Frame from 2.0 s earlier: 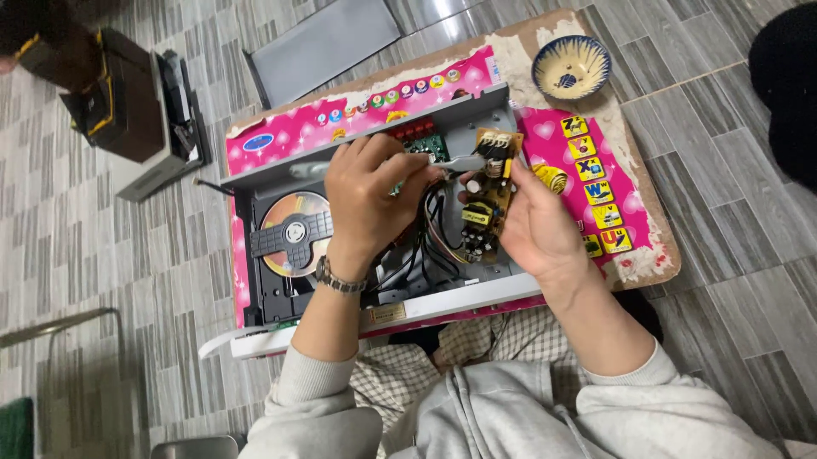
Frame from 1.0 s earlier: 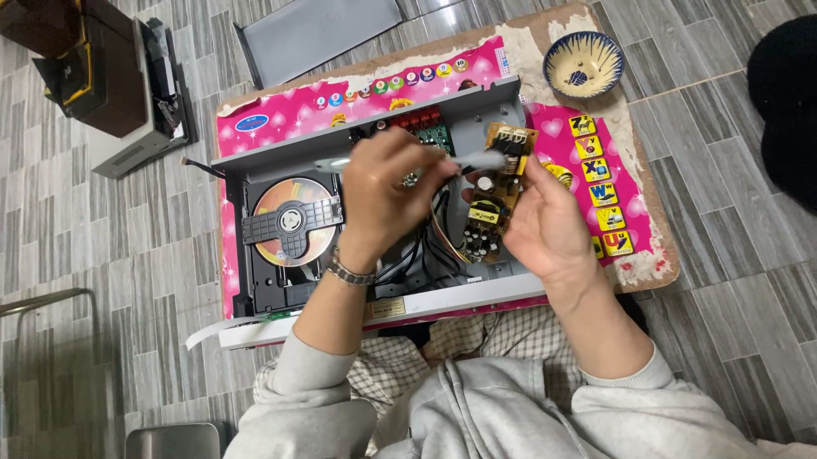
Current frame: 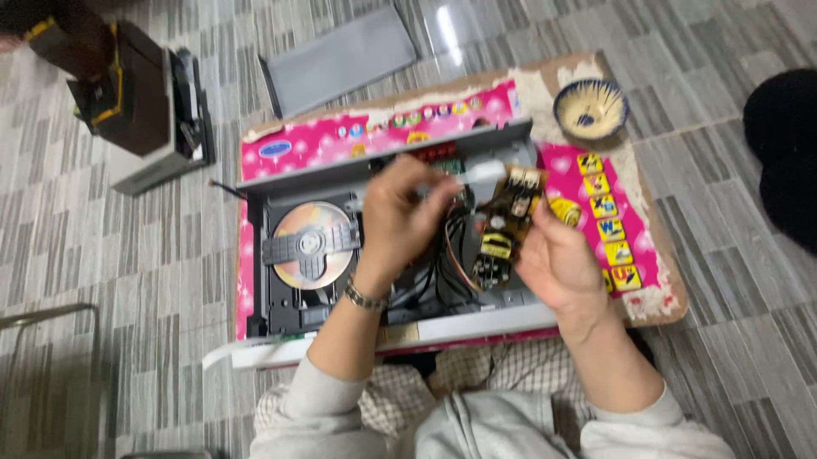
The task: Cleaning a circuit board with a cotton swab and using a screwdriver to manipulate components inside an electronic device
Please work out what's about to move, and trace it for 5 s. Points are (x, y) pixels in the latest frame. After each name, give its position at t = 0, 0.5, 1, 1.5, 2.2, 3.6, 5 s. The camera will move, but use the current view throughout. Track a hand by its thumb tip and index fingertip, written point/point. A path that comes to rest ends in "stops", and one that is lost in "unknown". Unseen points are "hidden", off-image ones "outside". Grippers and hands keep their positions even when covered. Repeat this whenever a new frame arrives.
pale blue-grey toothbrush: (428, 187) (421, 194) (435, 211) (450, 219) (430, 214) (436, 221) (415, 215)
left hand: (458, 188)/(447, 185) (458, 199)/(447, 195) (468, 222)/(460, 219) (486, 229)/(484, 224) (460, 225)/(455, 217) (470, 242)/(463, 236) (450, 235)/(440, 229)
right hand: (545, 194)/(511, 190) (547, 189)/(510, 183) (547, 181)/(508, 174) (540, 178)/(514, 182) (546, 164)/(522, 175) (556, 190)/(523, 181) (556, 193)/(522, 186)

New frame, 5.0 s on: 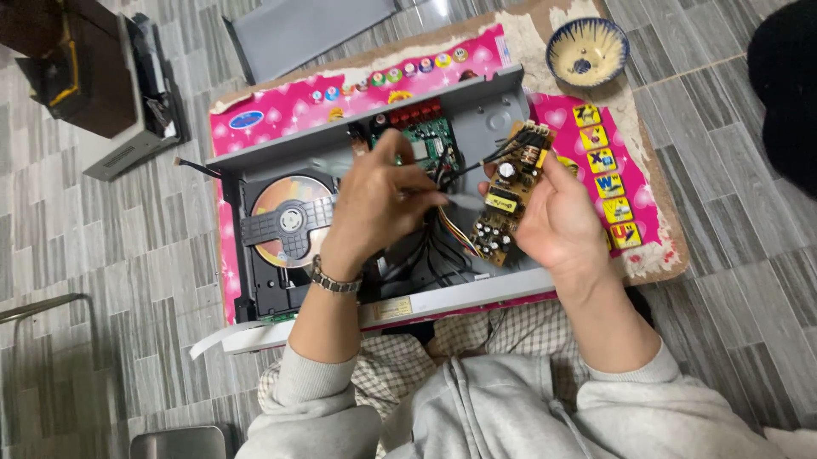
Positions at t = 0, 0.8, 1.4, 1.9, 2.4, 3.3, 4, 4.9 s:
pale blue-grey toothbrush: (401, 184) (421, 196) (421, 202) (413, 190) (396, 180) (398, 184) (418, 205) (404, 186)
left hand: (440, 202)/(429, 197) (454, 221)/(449, 214) (452, 227)/(451, 222) (449, 203)/(447, 200) (435, 182)/(426, 181) (432, 182)/(434, 185) (431, 220)/(452, 196) (437, 180)/(456, 160)
right hand: (552, 148)/(515, 142) (552, 135)/(525, 133) (555, 139)/(519, 136) (555, 145)/(513, 138) (558, 140)/(522, 139) (549, 127)/(522, 147) (549, 148)/(523, 142) (545, 128)/(517, 141)

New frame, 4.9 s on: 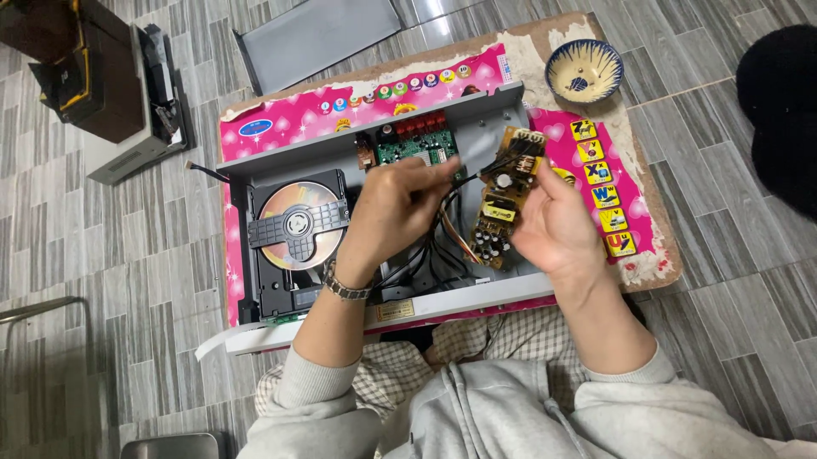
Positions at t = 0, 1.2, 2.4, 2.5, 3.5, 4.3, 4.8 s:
yellow-brown power supply circuit board: (506, 196) (499, 195) (498, 196) (494, 197) (497, 184) (459, 190) (453, 179)
pale blue-grey toothbrush: (408, 191) (415, 200) (426, 202) (415, 207) (459, 163) (488, 224) (496, 222)
left hand: (441, 187)/(459, 168) (430, 206)/(443, 182) (433, 203)/(454, 177) (424, 210)/(442, 189) (459, 181)/(450, 166) (476, 181)/(460, 138) (461, 158)/(454, 129)
right hand: (544, 139)/(517, 152) (543, 151)/(496, 156) (538, 153)/(501, 153) (535, 152)/(501, 153) (550, 127)/(520, 165) (503, 156)/(490, 183) (503, 165)/(465, 139)

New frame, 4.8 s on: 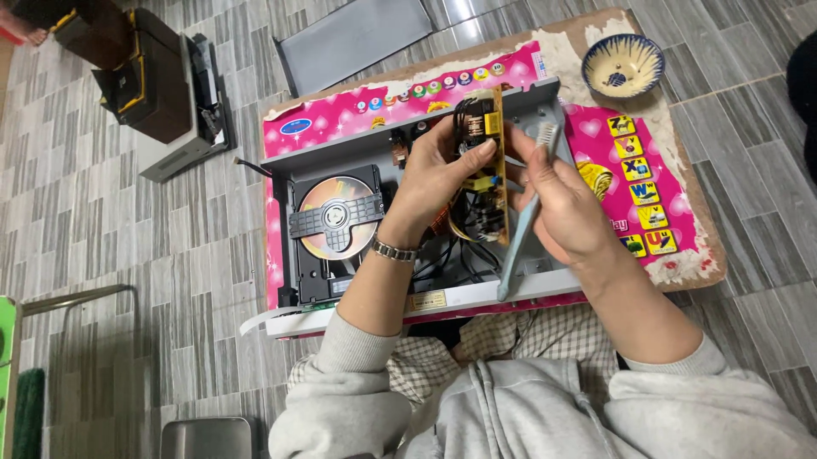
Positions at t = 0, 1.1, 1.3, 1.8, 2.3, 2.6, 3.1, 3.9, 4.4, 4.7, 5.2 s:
yellow-brown power supply circuit board: (484, 168) (477, 162) (475, 160) (478, 163) (474, 158) (476, 141) (487, 150) (485, 147) (484, 148) (488, 149) (484, 158)
pale blue-grey toothbrush: (527, 210) (560, 212) (532, 209) (555, 179) (573, 166) (566, 178) (585, 184) (528, 157) (530, 152) (506, 360) (576, 392)
left hand: (492, 148)/(485, 120) (487, 144)/(456, 84) (459, 117)/(460, 79) (459, 121)/(467, 108) (449, 104)/(467, 105) (427, 102)/(445, 85) (426, 91)/(474, 84) (425, 101)/(461, 82) (426, 105)/(459, 88) (424, 106)/(468, 85) (422, 110)/(465, 96)
right hand: (537, 151)/(497, 129) (555, 168)/(538, 134) (529, 169)/(509, 162) (544, 160)/(542, 107) (535, 173)/(540, 160) (514, 188)/(522, 140) (521, 190)/(525, 153) (507, 159)/(487, 128) (495, 144)/(480, 125) (380, 451)/(323, 433) outside

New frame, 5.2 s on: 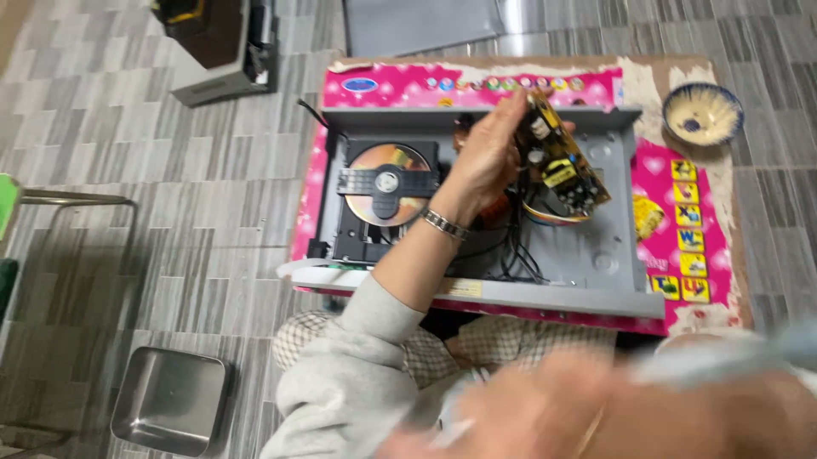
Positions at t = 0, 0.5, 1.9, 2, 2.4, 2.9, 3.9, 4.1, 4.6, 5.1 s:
yellow-brown power supply circuit board: (558, 156) (545, 157) (567, 171) (570, 167) (568, 170) (572, 171) (566, 179) (566, 180) (562, 176) (558, 183)
pale blue-grey toothbrush: (651, 370) (629, 145) (629, 153) (675, 140) (632, 157) (658, 153) (635, 155) (651, 156) (645, 147) (665, 158)
left hand: (517, 92)/(555, 92) (502, 88)/(537, 91) (550, 103)/(565, 99) (535, 102)/(573, 103) (538, 106)/(575, 107) (538, 101)/(574, 105) (542, 111)/(559, 114) (553, 107)/(570, 119) (535, 99)/(548, 105) (546, 107)/(564, 114)
right hand: (479, 440)/(408, 430) (597, 154)/(574, 136) (576, 155)/(567, 154) (633, 133)/(621, 124) (585, 168)/(568, 153) (611, 151)/(604, 143) (599, 147)/(594, 139) (613, 143)/(605, 137) (605, 144)/(598, 138) (599, 136)/(607, 119)

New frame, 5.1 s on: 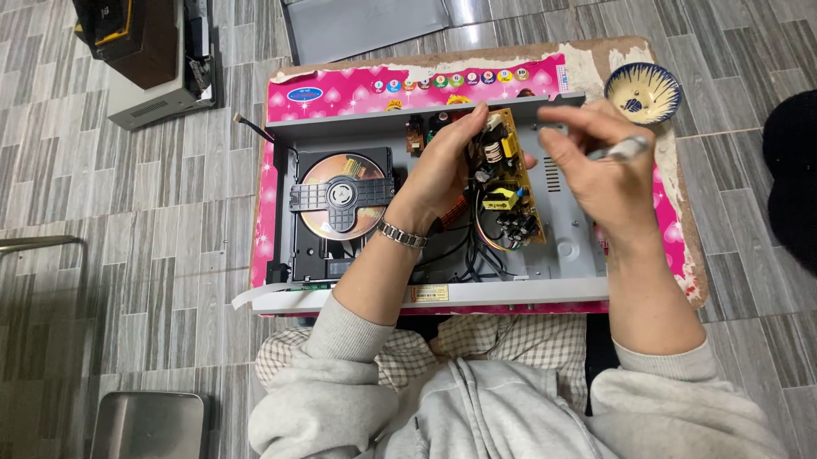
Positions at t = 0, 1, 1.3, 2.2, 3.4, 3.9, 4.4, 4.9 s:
yellow-brown power supply circuit board: (506, 180) (515, 177) (505, 163) (493, 163) stops
pale blue-grey toothbrush: (600, 149) (573, 157) (595, 118) (570, 155) (596, 145) (588, 152) (593, 183) (590, 194)
left hand: (484, 108)/(506, 111) (500, 124)/(515, 144) (463, 94)/(503, 101) (452, 94)/(490, 103) (455, 98)/(486, 111) (448, 94)/(484, 114) (446, 93)/(482, 112) (446, 92)/(482, 102)
right hand: (538, 132)/(543, 115) (538, 136)/(534, 131) (573, 111)/(572, 94) (550, 158)/(521, 146) (568, 145)/(543, 142) (560, 153)/(531, 151) (559, 180)/(546, 159) (556, 188)/(548, 166)

